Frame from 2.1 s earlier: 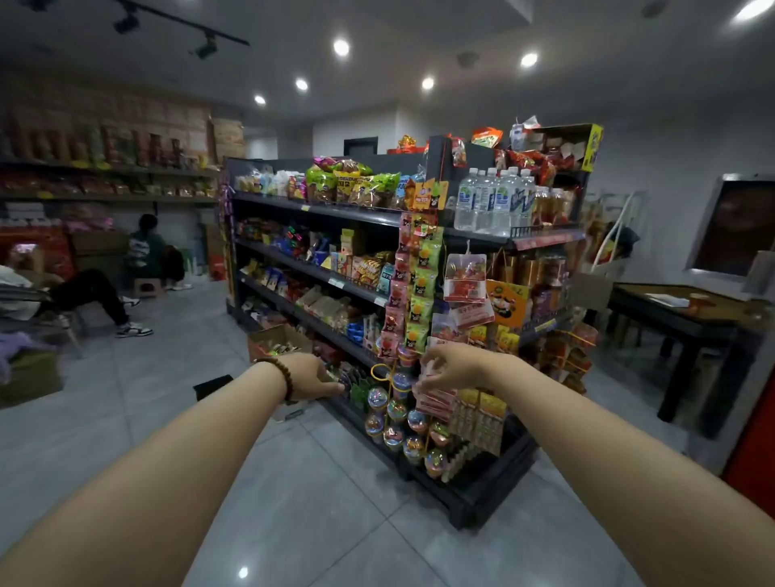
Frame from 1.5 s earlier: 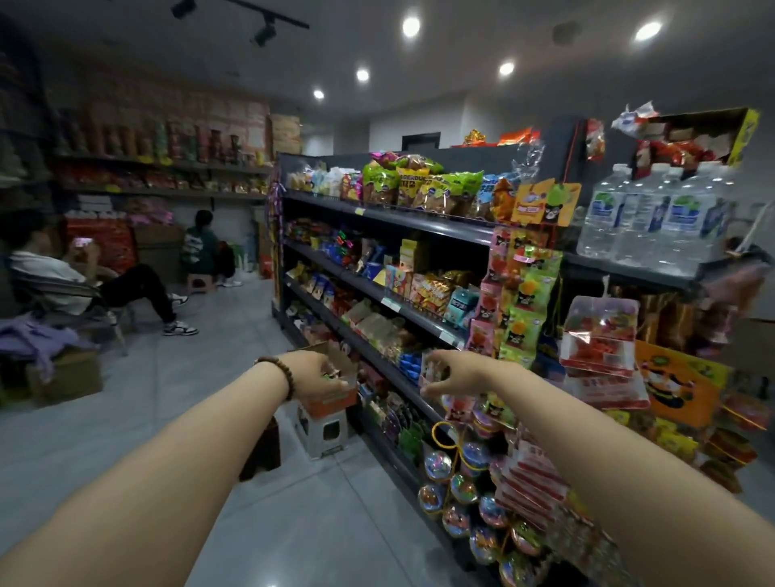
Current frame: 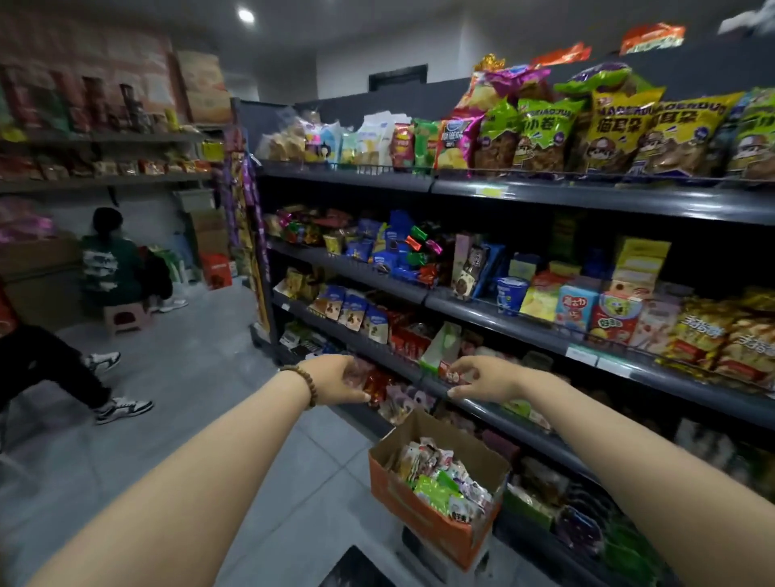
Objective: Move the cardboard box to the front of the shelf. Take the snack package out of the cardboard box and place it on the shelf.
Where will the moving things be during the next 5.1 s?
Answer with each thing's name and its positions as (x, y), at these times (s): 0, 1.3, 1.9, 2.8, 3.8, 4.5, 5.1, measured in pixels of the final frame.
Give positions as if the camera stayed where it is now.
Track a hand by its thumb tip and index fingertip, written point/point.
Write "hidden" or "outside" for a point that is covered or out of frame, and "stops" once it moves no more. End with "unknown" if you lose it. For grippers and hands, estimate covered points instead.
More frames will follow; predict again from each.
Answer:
dark red snack packet: hidden (429, 465) (429, 465) (429, 465) (452, 397) (462, 363) (470, 348)
left hand: (375, 394)/(359, 367) (432, 336)/(442, 330) (452, 420)/(453, 415) (434, 424)/(438, 418) (441, 387)/(444, 391) (447, 347)/(451, 351) (453, 350)/(454, 340)
right hand: (443, 392)/(450, 367) (450, 339)/(473, 337) (461, 417)/(476, 423) (443, 447)/(449, 450) (441, 412)/(444, 394) (461, 366)/(471, 361) (468, 339)/(474, 331)

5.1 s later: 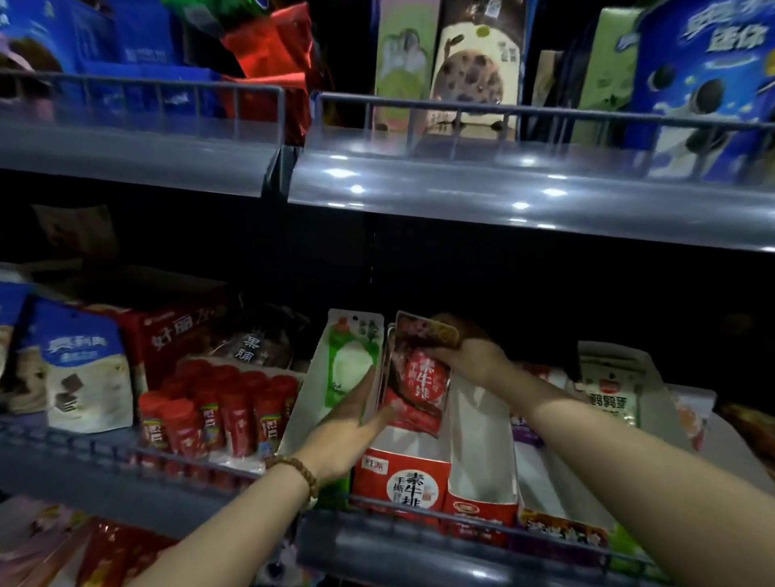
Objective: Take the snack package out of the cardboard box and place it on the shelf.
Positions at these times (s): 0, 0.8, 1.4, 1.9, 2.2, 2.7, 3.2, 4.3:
purple and white snack packet: outside outside outside outside outside outside (645, 401) (536, 408)
left hand: (403, 399)/(380, 360) (409, 417)/(379, 368) outside outside outside (597, 574)/outside (546, 406)/(548, 446) (534, 452)/(510, 391)
right hand: (421, 346)/(425, 322) (426, 370)/(437, 336) outside outside outside (671, 564)/(648, 552) (667, 381)/(664, 351) (538, 388)/(537, 342)

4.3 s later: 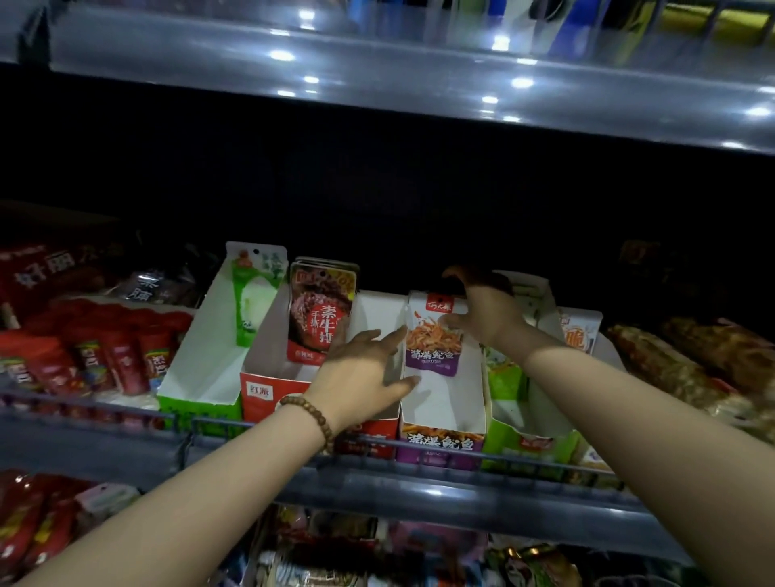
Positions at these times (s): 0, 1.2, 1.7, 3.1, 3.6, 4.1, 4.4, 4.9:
purple and white snack packet: (434, 334) (442, 406) (442, 406) (438, 396) (440, 339) (442, 326) (441, 350) (437, 335)
left hand: (422, 372)/(408, 318) (424, 436)/(417, 370) (428, 441)/(410, 407) (437, 444)/(408, 407) (420, 342)/(402, 306) (427, 319)/(413, 332) (426, 315)/(408, 327) (409, 349)/(403, 315)
right hand: (442, 317)/(445, 273) (429, 400)/(408, 340) (405, 408)/(409, 362) (395, 380)/(419, 366) (423, 297)/(426, 306) (426, 292)/(427, 321) (436, 324)/(434, 321) (440, 302)/(432, 293)

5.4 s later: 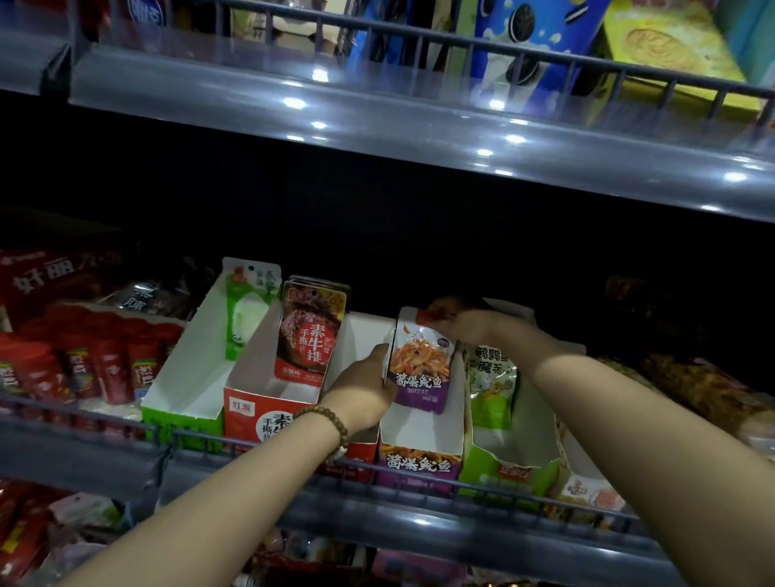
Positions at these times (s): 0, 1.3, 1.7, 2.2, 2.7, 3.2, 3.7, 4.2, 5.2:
green and cream quail egg snack packet: hidden outside outside outside (434, 555) (571, 364) (495, 375) (490, 375) (497, 369)
left hand: (391, 376)/(396, 349) outside outside outside (357, 481)/(365, 471) (494, 391)/(467, 352) (481, 417)/(473, 350) (482, 414)/(467, 353) outside
right hand: (421, 320)/(420, 316) outside outside outside outside/(470, 572) (600, 346)/(602, 338) (502, 349)/(510, 327) (490, 371)/(509, 333) outside

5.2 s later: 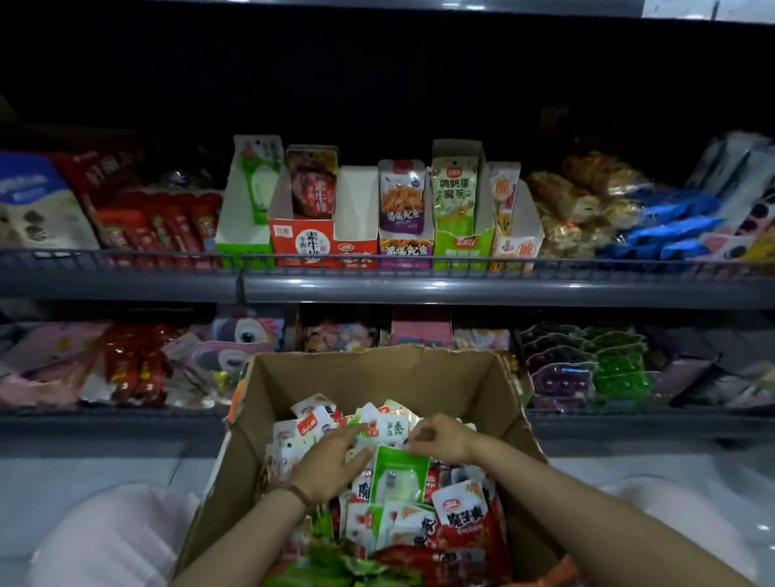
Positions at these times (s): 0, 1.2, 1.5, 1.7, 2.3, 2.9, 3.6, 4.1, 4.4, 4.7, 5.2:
green bamboo shoot snack packet: (397, 481) (301, 308) (269, 285) (248, 243) (243, 136) (261, 179) (254, 181) (266, 192) (267, 189) (265, 186) (262, 183)
left hand: (381, 442)/(371, 420) (278, 290)/(297, 295) (245, 254)/(260, 261) (225, 209)/(238, 216) (225, 190)/(213, 164) (221, 211)/(223, 173) (245, 219)/(241, 197) (246, 224)/(248, 242) (242, 223)/(252, 244) (247, 224)/(252, 239) (263, 220)/(258, 198)
right hand: (406, 450)/(411, 456) (335, 248)/(312, 268) (272, 258)/(281, 263) (263, 232)/(264, 194) (262, 129)/(269, 88) (266, 165)/(264, 131) (259, 163)/(266, 161) (262, 160)/(268, 145) (271, 153)/(270, 139) (268, 160)/(267, 133) (277, 179)/(278, 144)

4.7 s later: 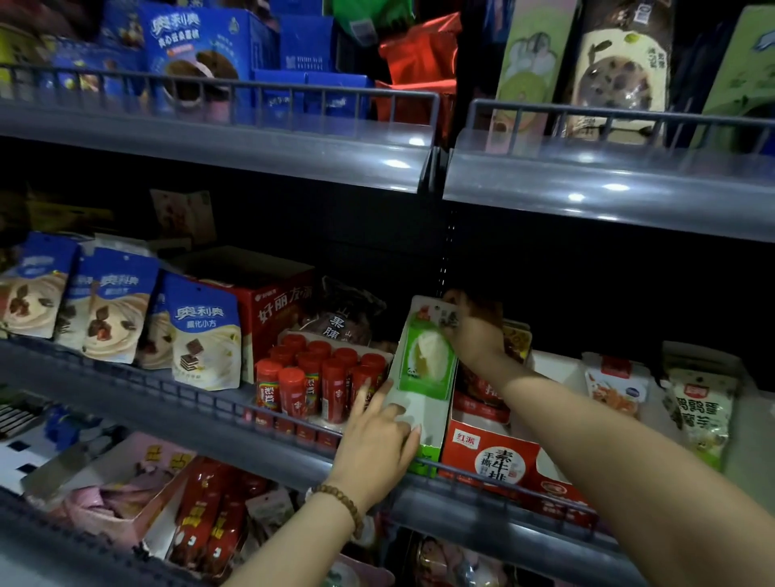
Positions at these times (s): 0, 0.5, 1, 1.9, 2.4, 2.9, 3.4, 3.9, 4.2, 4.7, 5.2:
green bamboo shoot snack packet: outside outside outside outside (552, 575) (459, 402) (443, 326) (434, 351) (431, 352) (432, 358) (432, 358)
left hand: (423, 419)/(413, 426) (461, 437)/(451, 395) outside outside outside (458, 461)/(461, 443) (426, 394)/(400, 343) (425, 409)/(403, 356) (425, 409)/(404, 353) (481, 540)/(448, 459) outside
right hand: (444, 325)/(448, 296) (473, 370)/(478, 324) outside outside (601, 552)/(591, 493) (485, 378)/(476, 317) (455, 310)/(460, 278) (440, 327)/(434, 292) (448, 325)/(445, 285) (495, 472)/(489, 407) outside

